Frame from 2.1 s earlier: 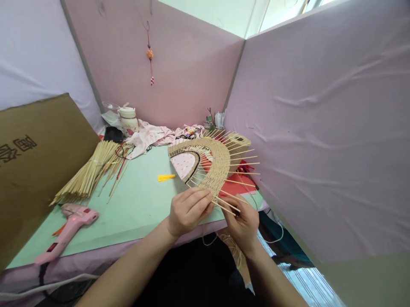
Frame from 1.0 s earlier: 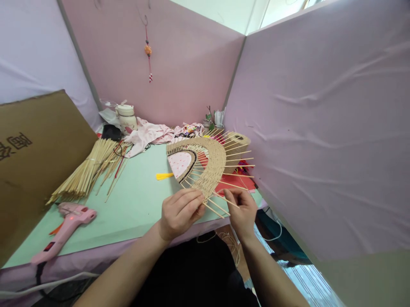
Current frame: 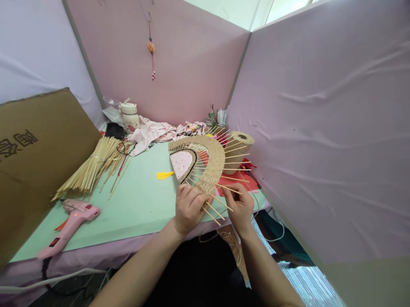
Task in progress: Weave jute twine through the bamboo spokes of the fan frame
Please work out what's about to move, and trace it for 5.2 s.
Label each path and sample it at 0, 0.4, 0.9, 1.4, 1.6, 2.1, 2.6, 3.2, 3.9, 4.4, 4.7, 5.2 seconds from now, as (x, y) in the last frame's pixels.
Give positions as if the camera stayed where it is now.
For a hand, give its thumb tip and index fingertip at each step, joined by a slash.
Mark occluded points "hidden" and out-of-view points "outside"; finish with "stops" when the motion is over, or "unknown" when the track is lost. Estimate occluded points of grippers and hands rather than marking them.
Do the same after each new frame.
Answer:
semicircular woven bamboo fan frame: (201, 165) (201, 164) (200, 164) (199, 164) (198, 164) (199, 164) (196, 164) (195, 165) (186, 161) (147, 157) (140, 160) (138, 169)
jute twine strand: (225, 191) (238, 200) (239, 188) (219, 177) (219, 177) (220, 179) (236, 181) (238, 175) (210, 154) (164, 135) (179, 185) (171, 189)
left hand: (211, 196)/(209, 199) (210, 196)/(209, 199) (208, 197)/(207, 201) (204, 198)/(204, 198) (205, 199)/(207, 188) (206, 198)/(215, 188) (199, 197)/(209, 188) (197, 198)/(206, 189) (182, 195)/(189, 186) (129, 185)/(133, 176) (133, 195)/(128, 179) (112, 161)/(120, 163)
right hand: (223, 186)/(223, 189) (242, 202)/(240, 202) (242, 192)/(241, 191) (215, 174)/(215, 179) (215, 174)/(214, 179) (216, 176)/(215, 182) (238, 181)/(238, 183) (238, 175)/(238, 177) (208, 155)/(208, 158) (164, 133)/(166, 135) (145, 134)/(150, 137) (142, 146)/(146, 148)

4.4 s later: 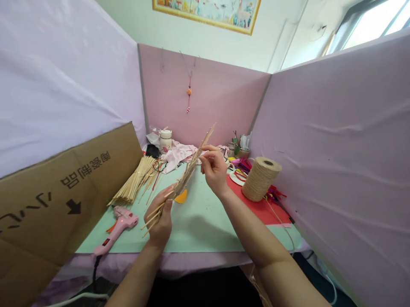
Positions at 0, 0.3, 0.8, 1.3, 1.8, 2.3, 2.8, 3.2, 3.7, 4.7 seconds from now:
semicircular woven bamboo fan frame: (186, 177) (181, 179) (180, 186) (182, 185) (183, 188) (182, 188) (182, 188) (183, 187) (183, 187) (182, 184)
jute twine strand: (201, 159) (212, 204) (205, 207) (206, 210) (233, 216) (218, 201) (226, 200) (243, 206) (234, 196) (216, 202)
left hand: (171, 199)/(175, 191) (171, 208)/(169, 193) (164, 177)/(167, 179) (183, 179)/(180, 180) (185, 182)/(183, 184) (183, 182)/(181, 184) (185, 182)/(179, 185) (185, 183)/(179, 188) (185, 185)/(179, 189) (187, 161)/(188, 161)
right hand: (202, 157)/(202, 159) (189, 158)/(191, 160) (185, 167)/(187, 169) (186, 169)/(187, 172) (195, 169)/(195, 178) (200, 160)/(202, 165) (199, 161)/(203, 165) (208, 152)/(213, 155) (210, 144)/(213, 149) (195, 158)/(197, 162)

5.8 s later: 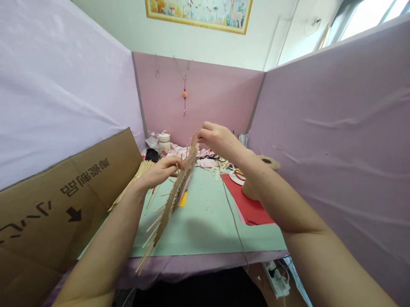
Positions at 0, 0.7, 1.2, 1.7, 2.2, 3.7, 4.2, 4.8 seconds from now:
semicircular woven bamboo fan frame: (179, 186) (178, 187) (177, 185) (177, 185) (177, 185) (173, 184) (172, 181) (173, 180)
jute twine strand: (225, 189) (210, 191) (208, 195) (217, 192) (219, 185) (201, 189) (227, 187) (224, 181)
left hand: (179, 169)/(184, 171) (178, 171)/(184, 171) (176, 172)/(179, 170) (177, 170)/(178, 168) (180, 167)/(178, 171) (181, 155)/(185, 145) (176, 155)/(181, 148) (176, 152)/(181, 147)
right hand: (198, 139)/(200, 143) (200, 154)/(202, 158) (194, 155)/(196, 158) (195, 145)/(197, 149) (195, 137)/(196, 140) (189, 154)/(192, 159) (201, 143)/(200, 142) (194, 129)/(194, 129)

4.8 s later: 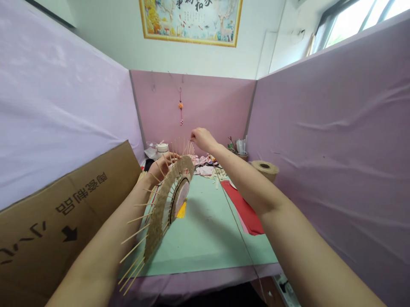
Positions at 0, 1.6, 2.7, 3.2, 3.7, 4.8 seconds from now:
semicircular woven bamboo fan frame: (171, 191) (170, 189) (170, 189) (170, 189) (169, 190) (168, 179)
jute twine strand: (224, 189) (206, 197) (196, 180) (201, 183) (197, 183) (216, 188)
right hand: (190, 139)/(191, 139) (191, 165)/(193, 168) (189, 165)/(190, 168) (190, 163)/(192, 166) (191, 164)/(192, 165) (189, 133)/(187, 126)

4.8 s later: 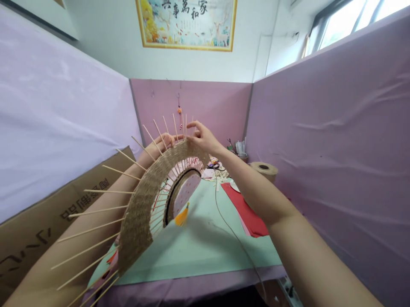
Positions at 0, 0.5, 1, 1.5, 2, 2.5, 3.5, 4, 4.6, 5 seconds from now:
semicircular woven bamboo fan frame: (168, 183) (183, 145) (180, 123) (193, 162) (198, 182) stops
jute twine strand: (216, 190) (237, 181) (222, 181) (214, 216) (207, 230) stops
right hand: (187, 137)/(185, 131) (194, 99)/(194, 104) (199, 83)/(196, 90) (214, 138)/(213, 143) (218, 169)/(218, 171) (215, 174)/(215, 171) (218, 187)/(215, 185) (219, 182)/(218, 175) (217, 186)/(221, 176) (218, 185)/(222, 175)

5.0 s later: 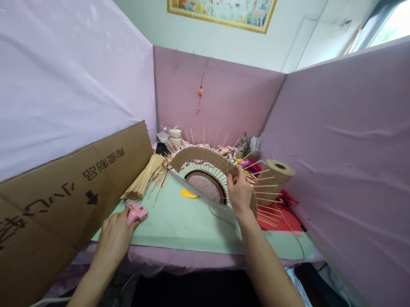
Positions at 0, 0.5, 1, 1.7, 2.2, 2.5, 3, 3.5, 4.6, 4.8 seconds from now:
pink hot glue gun: (133, 216) (168, 191) (207, 176) (209, 177) (209, 176) (209, 177) (209, 176) (207, 182) (147, 214) (147, 214)
left hand: (137, 219)/(129, 210) (168, 196)/(177, 195) (211, 177)/(215, 182) (211, 177)/(215, 183) (212, 177)/(215, 183) (212, 177)/(215, 183) (212, 176)/(215, 183) (213, 187)/(209, 185) (214, 157)/(213, 144) (216, 146)/(220, 134)

